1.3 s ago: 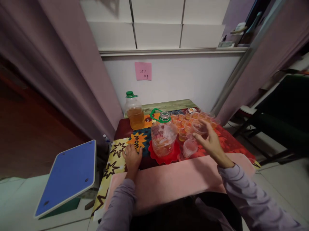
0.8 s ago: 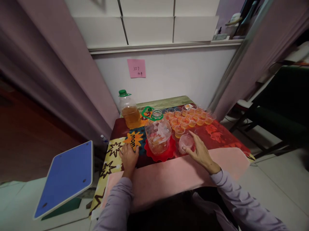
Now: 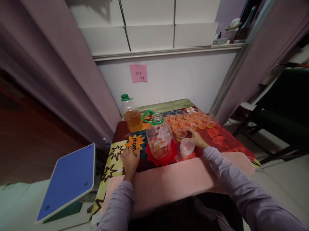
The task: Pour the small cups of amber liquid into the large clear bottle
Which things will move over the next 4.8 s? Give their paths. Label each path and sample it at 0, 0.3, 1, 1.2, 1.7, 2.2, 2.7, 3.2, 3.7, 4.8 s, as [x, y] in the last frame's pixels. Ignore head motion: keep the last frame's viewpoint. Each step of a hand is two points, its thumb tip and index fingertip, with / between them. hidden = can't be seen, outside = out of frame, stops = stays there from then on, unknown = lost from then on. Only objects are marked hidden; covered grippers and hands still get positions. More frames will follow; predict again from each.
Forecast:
small clear plastic cup: [181, 134] [182, 135] [189, 114] [175, 109] [167, 108] [166, 107] [165, 107] [163, 109] [165, 106] [185, 143]
right hand: [181, 140]/[184, 132] [179, 138]/[180, 132] [185, 118]/[186, 108] [171, 114]/[172, 103] [166, 115]/[163, 102] [168, 113]/[162, 100] [168, 112]/[160, 100] [167, 112]/[157, 100] [166, 113]/[163, 97] [180, 152]/[186, 135]

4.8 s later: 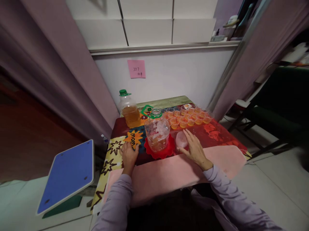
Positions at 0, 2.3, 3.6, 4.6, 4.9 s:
stack of clear plastic cups: [181, 141] [175, 162] [176, 157] stops
small clear plastic cup: hidden hidden [205, 110] [201, 119] [196, 119]
left hand: [136, 144]/[132, 142] [179, 168]/[174, 157] stops

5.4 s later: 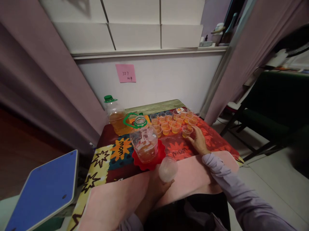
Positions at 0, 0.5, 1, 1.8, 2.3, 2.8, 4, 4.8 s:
small clear plastic cup: [187, 132] [187, 127] [184, 119] [179, 130] [170, 163] hidden hidden hidden
small clear plastic cup: [166, 129] [166, 129] [166, 129] [166, 129] [166, 129] [167, 128] [162, 123] [170, 124]
right hand: [187, 136]/[189, 129] [183, 130]/[187, 126] [184, 125]/[182, 117] [178, 132]/[182, 119] [179, 169]/[168, 149] [165, 132]/[168, 123] [165, 129]/[161, 119] [167, 128]/[171, 117]

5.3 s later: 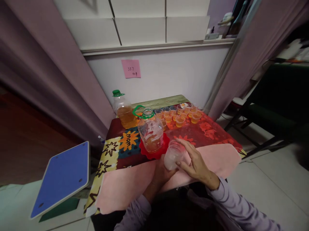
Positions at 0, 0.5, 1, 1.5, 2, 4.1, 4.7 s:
stack of clear plastic cups: [173, 157] [140, 160] [121, 147] [121, 148] [124, 148] hidden [127, 148]
small clear plastic cup: [195, 117] [195, 117] [196, 118] [197, 119] [172, 105] [155, 102] [150, 105]
left hand: [177, 168]/[170, 159] [152, 160]/[144, 159] [133, 149]/[124, 149] [133, 150]/[125, 150] [134, 151]/[125, 150] unknown
right hand: [177, 158]/[176, 140] [186, 143]/[187, 130] [192, 119]/[200, 117] [191, 118]/[198, 117] [167, 107]/[170, 98] [158, 106]/[147, 94] [157, 106]/[141, 98]

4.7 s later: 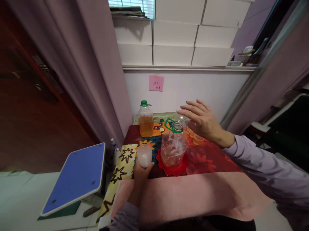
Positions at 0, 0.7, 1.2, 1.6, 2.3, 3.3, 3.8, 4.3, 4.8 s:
small clear plastic cup: [183, 118] [156, 166] hidden hidden hidden hidden hidden hidden hidden
small clear plastic cup: [198, 139] [198, 139] [198, 139] [198, 138] [201, 127] [190, 119] [190, 117] [189, 116] [186, 117]
right hand: [189, 120]/[177, 111] [154, 176]/[158, 152] [185, 151]/[201, 135] [193, 137]/[202, 134] [195, 128]/[198, 122] [185, 124]/[184, 109] [186, 122]/[184, 107] [186, 122]/[182, 106] [186, 122]/[178, 107]

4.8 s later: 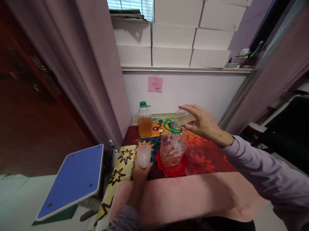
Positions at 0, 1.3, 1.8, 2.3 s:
stack of clear plastic cups: [144, 156] [155, 171] [145, 167] [136, 158]
small clear plastic cup: [185, 117] [173, 158] hidden hidden
left hand: [150, 163]/[141, 156] [155, 177]/[147, 170] [153, 173]/[141, 169] [149, 163]/[138, 163]
right hand: [184, 123]/[177, 108] [165, 167]/[170, 146] [176, 170]/[179, 149] [178, 143]/[183, 139]

